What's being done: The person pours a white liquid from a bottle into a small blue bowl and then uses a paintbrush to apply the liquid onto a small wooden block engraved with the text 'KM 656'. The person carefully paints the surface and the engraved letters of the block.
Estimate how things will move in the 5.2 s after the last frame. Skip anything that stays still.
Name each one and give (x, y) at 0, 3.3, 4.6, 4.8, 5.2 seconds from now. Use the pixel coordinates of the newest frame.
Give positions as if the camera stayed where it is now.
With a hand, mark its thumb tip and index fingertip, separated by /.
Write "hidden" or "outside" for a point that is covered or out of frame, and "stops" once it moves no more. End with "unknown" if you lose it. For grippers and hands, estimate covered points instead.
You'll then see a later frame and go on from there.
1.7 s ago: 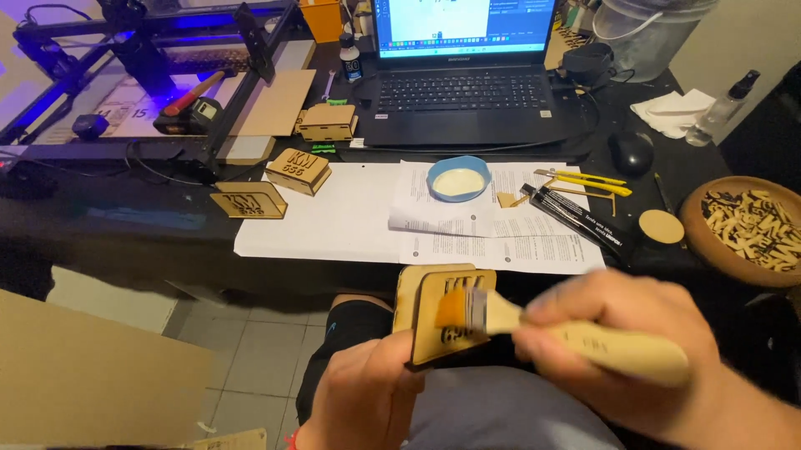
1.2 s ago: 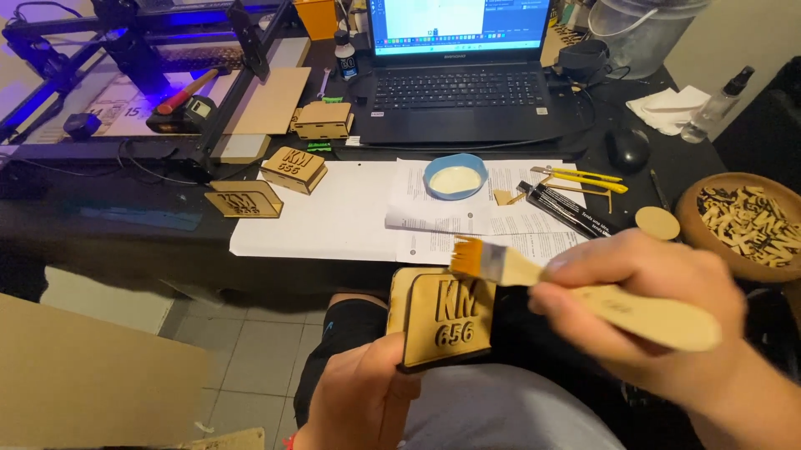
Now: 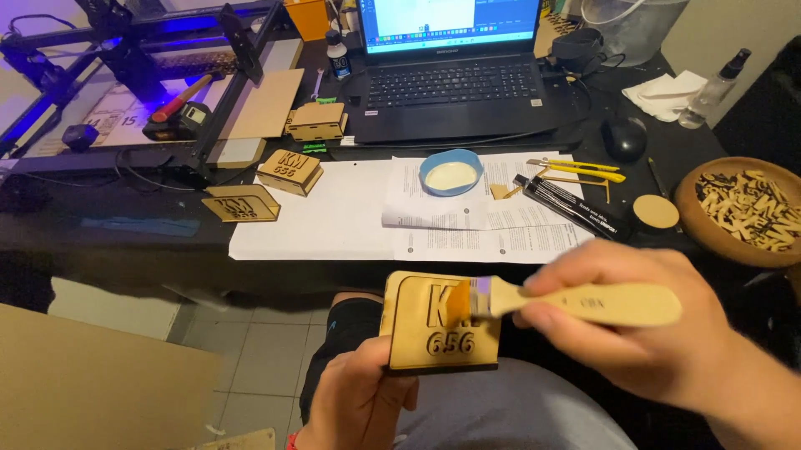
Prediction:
wooden holder engraved KM 656: (441, 323) (418, 327) (395, 336) (403, 332) (407, 331)
flat paintbrush with wooden handle: (558, 304) (641, 334) (625, 287) (584, 301) (561, 354)
left hand: (404, 364)/(421, 364) (382, 347)/(389, 350) (347, 372)/(380, 382) (357, 384)/(381, 380) (360, 377)/(379, 406)
right hand: (531, 313)/(535, 295) outside/(743, 347) (584, 291)/(567, 285) (538, 315)/(547, 294) (510, 378)/(516, 329)

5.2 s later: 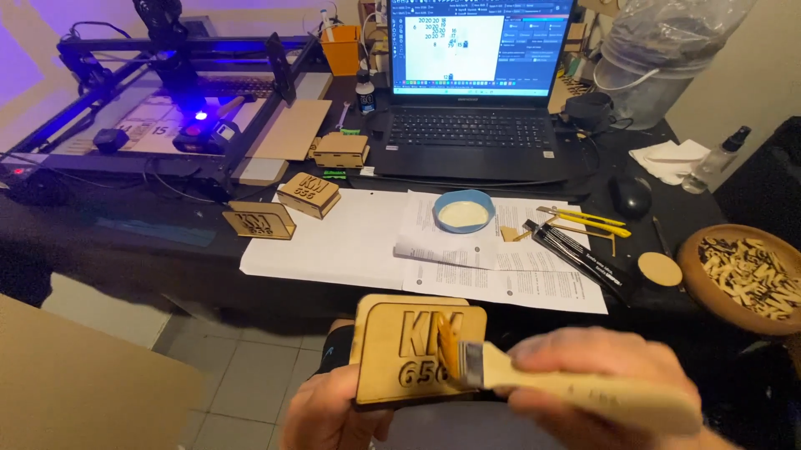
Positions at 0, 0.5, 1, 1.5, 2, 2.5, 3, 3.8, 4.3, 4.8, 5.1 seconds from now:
wooden holder engraved KM 656: (418, 350) (421, 351) (423, 333) (436, 338) (430, 342) (421, 320) (459, 340) (457, 334) (456, 338) (456, 339) (455, 347)
flat paintbrush with wooden handle: (561, 382) (568, 355) (579, 357) (604, 361) (639, 393) (665, 345) (629, 378) (547, 371) (593, 373) (600, 378) (533, 367)
left hand: (374, 387)/(385, 421) (396, 406)/(401, 385) (392, 449)/(397, 353) outside/(407, 362) (383, 386)/(405, 380) (385, 367)/(395, 345) (442, 390)/(455, 384) (441, 375)/(451, 372) (438, 376)/(451, 370) (436, 377)/(451, 378) (433, 384)/(442, 379)
right hand: (513, 402)/(520, 356) (521, 374)/(531, 348) (533, 368)/(546, 331) (560, 374)/(574, 332) (587, 414)/(578, 364) (679, 356)/(668, 330) (627, 386)/(612, 363) (545, 363)/(537, 351) (576, 362)/(567, 354) (579, 376)/(565, 362) (525, 377)/(504, 360)

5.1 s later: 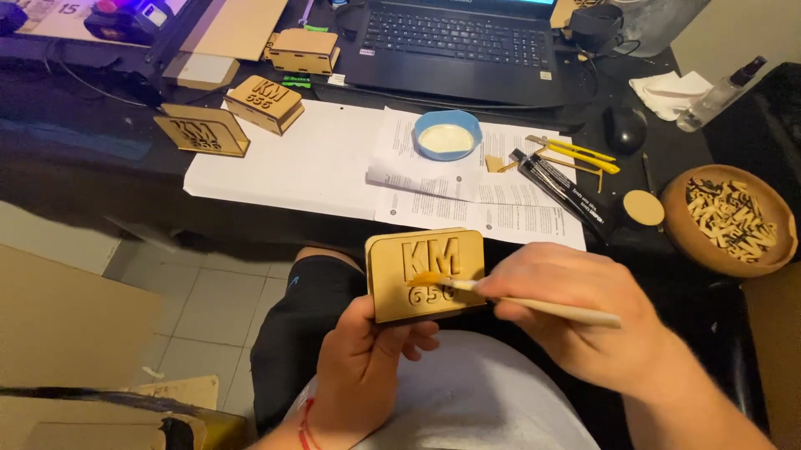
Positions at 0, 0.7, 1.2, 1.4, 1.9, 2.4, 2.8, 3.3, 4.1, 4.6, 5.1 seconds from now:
wooden holder engraved KM 656: (425, 276) (416, 273) (422, 277) (421, 278) (427, 277) (430, 284) (437, 288) (436, 280) (410, 277) (406, 273) (412, 264)
flat paintbrush with wooden handle: (516, 300) (519, 328) (527, 318) (538, 324) (598, 306) (520, 321) (525, 325) (584, 300) (447, 101) (525, 86) (566, 266)
left hand: (399, 314)/(409, 310) (395, 315)/(401, 308) (399, 320)/(407, 316) (397, 322)/(406, 315) (396, 319)/(407, 313) (404, 325)/(412, 322) (413, 327)/(417, 320) (409, 320)/(414, 319) (388, 313)/(397, 304) (384, 309)/(391, 301) (389, 305)/(399, 296)
right hand: (505, 310)/(483, 292) (504, 314)/(497, 331) (508, 308)/(505, 306) (523, 314)/(520, 320) (563, 307)/(566, 286) (495, 324)/(494, 301) (504, 331)/(498, 316) (537, 307)/(529, 298) (441, 98)/(442, 110) (531, 70)/(519, 81) (554, 265)/(541, 256)

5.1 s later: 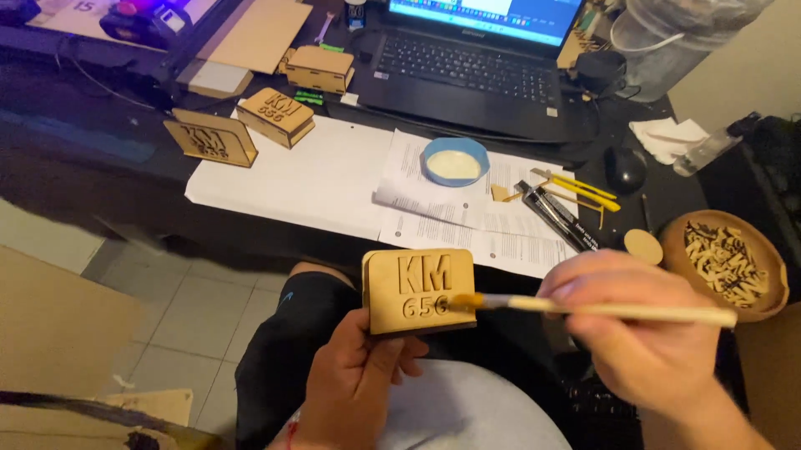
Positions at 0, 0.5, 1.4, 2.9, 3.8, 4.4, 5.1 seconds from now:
flat paintbrush with wooden handle: (586, 310) (512, 333) (504, 317) (527, 266) (551, 305) (527, 316) (543, 341)
left hand: (394, 334)/(404, 325) (397, 334)/(404, 327) (392, 336)/(403, 331) (405, 351)/(407, 339) stops
right hand: (573, 309)/(560, 298) (488, 340)/(472, 319) (506, 333)/(479, 311) (496, 270)/(492, 265) (520, 286)/(528, 287) (496, 297)/(505, 313) (511, 320)/(520, 331)

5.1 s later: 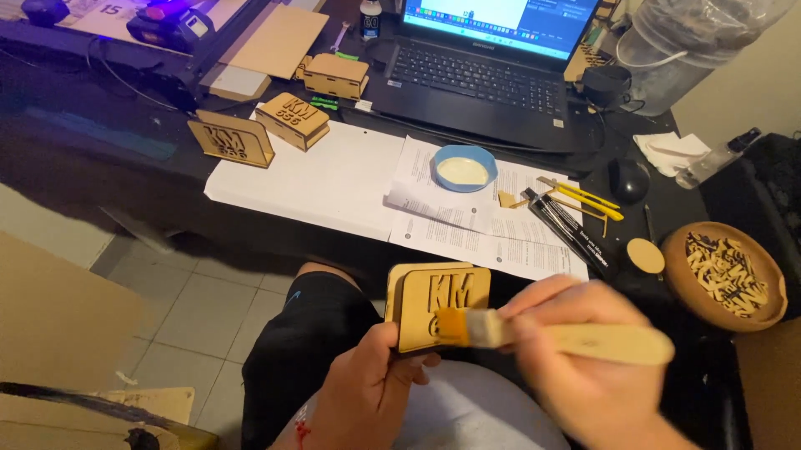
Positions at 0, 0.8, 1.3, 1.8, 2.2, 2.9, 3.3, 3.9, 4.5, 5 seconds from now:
flat paintbrush with wooden handle: (552, 337) (537, 340) (547, 346) (550, 335) (550, 349) (565, 335) (583, 325) (555, 323) (550, 323) (561, 322)
right hand: (522, 317)/(530, 328) (512, 327)/(510, 330) (509, 337)/(519, 330) (507, 320)/(519, 333) (516, 355)/(518, 343) (534, 325)/(538, 332) (550, 305)/(557, 315) (520, 308)/(531, 320) (515, 328)/(516, 324) (534, 337)/(533, 328)

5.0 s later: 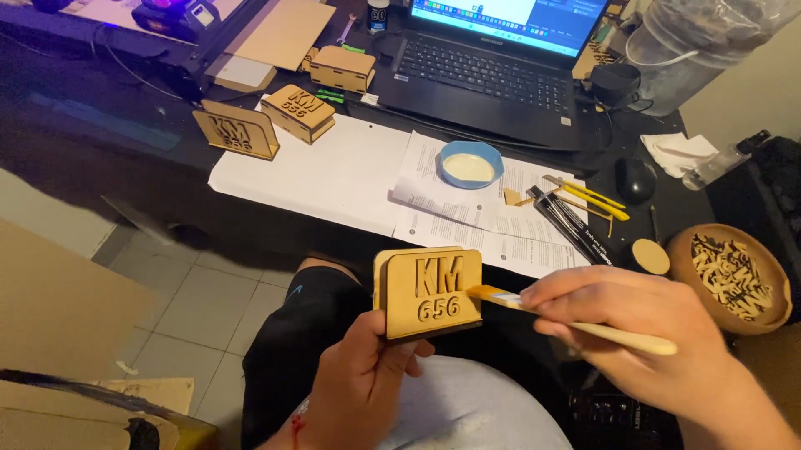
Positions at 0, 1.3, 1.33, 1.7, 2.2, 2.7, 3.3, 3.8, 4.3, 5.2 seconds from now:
wooden holder engraved KM 656: (429, 294) (440, 312) (442, 312) (438, 305) (438, 302) (434, 298) (437, 300) (435, 301) (433, 304) (427, 296)
flat paintbrush with wooden handle: (568, 319) (620, 217) (606, 215) (586, 258) (616, 314) (589, 343) (597, 356) (537, 360) (543, 346) (540, 339)
left hand: (408, 338)/(409, 327) (415, 355)/(414, 344) (417, 357)/(415, 347) (410, 351)/(414, 347) (407, 342)/(414, 332) (407, 340)/(411, 334) (411, 342)/(414, 330) (411, 344)/(413, 335) (411, 345)/(412, 340) (408, 350)/(409, 337)
right hand: (540, 334)/(540, 324) (575, 208)/(578, 200) (565, 206)/(569, 198) (551, 253)/(551, 251) (582, 295)/(589, 304) (547, 321)/(554, 319) (555, 324)/(572, 328) (514, 364)/(519, 353) (525, 351)/(518, 337) (514, 314)/(526, 321)

